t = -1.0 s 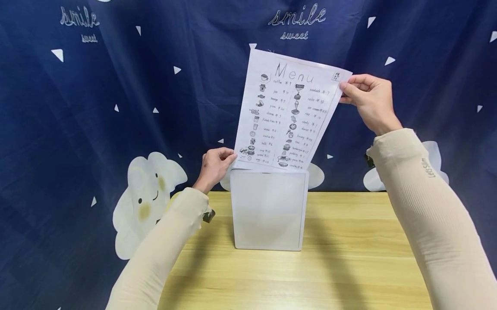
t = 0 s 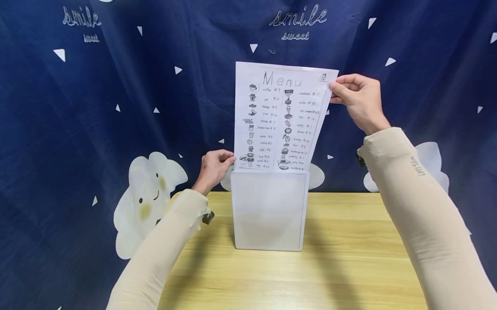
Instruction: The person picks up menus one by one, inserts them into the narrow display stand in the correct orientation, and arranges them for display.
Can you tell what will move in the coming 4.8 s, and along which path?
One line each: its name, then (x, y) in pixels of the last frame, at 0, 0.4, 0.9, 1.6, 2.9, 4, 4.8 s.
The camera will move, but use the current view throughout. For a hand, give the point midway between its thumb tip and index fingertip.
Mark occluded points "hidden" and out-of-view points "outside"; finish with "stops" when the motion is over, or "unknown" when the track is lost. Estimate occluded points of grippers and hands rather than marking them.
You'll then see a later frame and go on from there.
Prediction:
white hand-drawn menu sheet: (279, 121) (277, 122) (276, 124) (272, 126) (273, 130) (271, 136) (271, 137)
right hand: (329, 84) (327, 82) (324, 83) (318, 84) (319, 85) (317, 91) (317, 91)

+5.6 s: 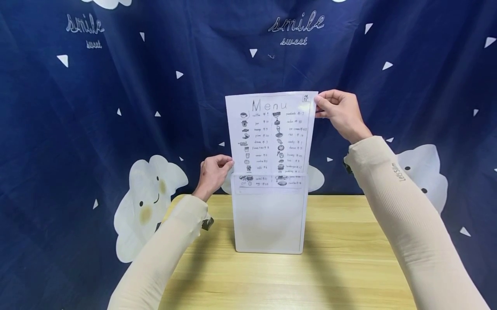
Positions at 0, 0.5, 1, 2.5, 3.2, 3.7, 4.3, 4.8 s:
white hand-drawn menu sheet: (271, 144) (271, 143) (270, 144) (270, 150) (270, 152) (270, 153) stops
right hand: (315, 99) (314, 99) (315, 95) (314, 102) (313, 104) (312, 106) (311, 108) (311, 111)

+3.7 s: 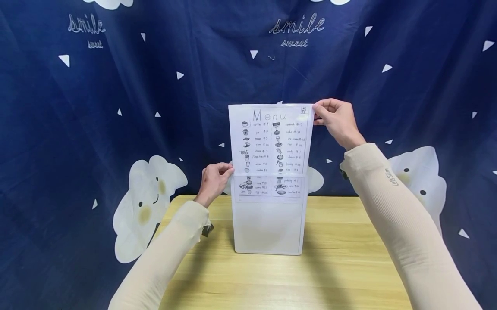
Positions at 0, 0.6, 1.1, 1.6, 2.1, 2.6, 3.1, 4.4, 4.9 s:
white hand-drawn menu sheet: (270, 153) (270, 156) (270, 157) (270, 159) (270, 161) (270, 162) (270, 164) (270, 168) (270, 168)
right hand: (313, 107) (312, 109) (311, 111) (311, 113) (311, 115) (311, 117) (311, 119) (309, 124) (309, 126)

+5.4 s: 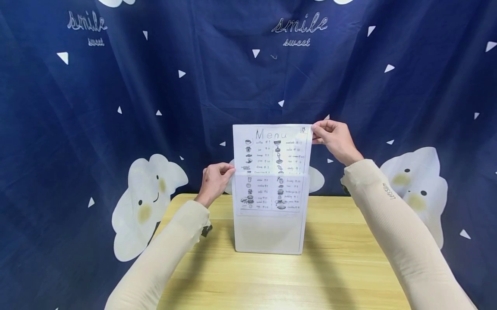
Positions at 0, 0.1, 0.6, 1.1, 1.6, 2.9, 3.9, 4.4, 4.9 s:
white hand-drawn menu sheet: (271, 170) (271, 170) (271, 170) (271, 170) (271, 171) (271, 174) (271, 177) stops
left hand: (234, 169) (233, 169) (232, 156) (228, 132) (232, 127) (233, 133) (233, 137) stops
right hand: (311, 128) (311, 128) (311, 128) (312, 128) (311, 128) (310, 131) (309, 135) stops

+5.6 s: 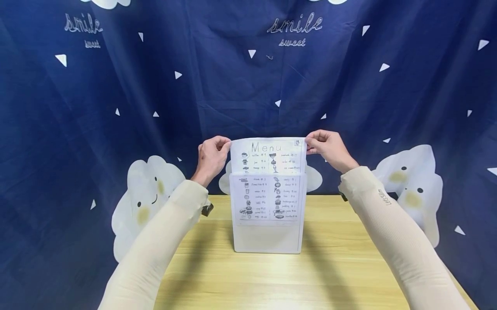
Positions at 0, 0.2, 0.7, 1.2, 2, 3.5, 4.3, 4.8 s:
white hand-drawn menu sheet: (268, 182) (268, 182) (268, 184) (268, 185) (268, 186) (268, 191) stops
left hand: (229, 142) (229, 143) (229, 144) (229, 146) (229, 148) (230, 153) stops
right hand: (305, 140) (305, 141) (305, 143) (305, 144) (305, 146) (305, 152) stops

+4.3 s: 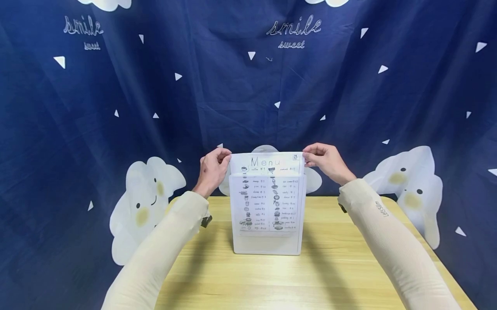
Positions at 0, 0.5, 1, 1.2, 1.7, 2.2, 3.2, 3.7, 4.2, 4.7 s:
white hand-drawn menu sheet: (267, 195) (267, 197) (267, 198) (268, 199) (268, 201) (268, 203) (267, 207) (267, 209) stops
left hand: (229, 155) (229, 157) (229, 159) (230, 160) (230, 161) (231, 163) (232, 168) (231, 170) (232, 172) (234, 176)
right hand: (303, 155) (303, 156) (302, 159) (302, 160) (303, 162) (304, 165) (303, 169) (302, 172) (300, 173) (300, 175)

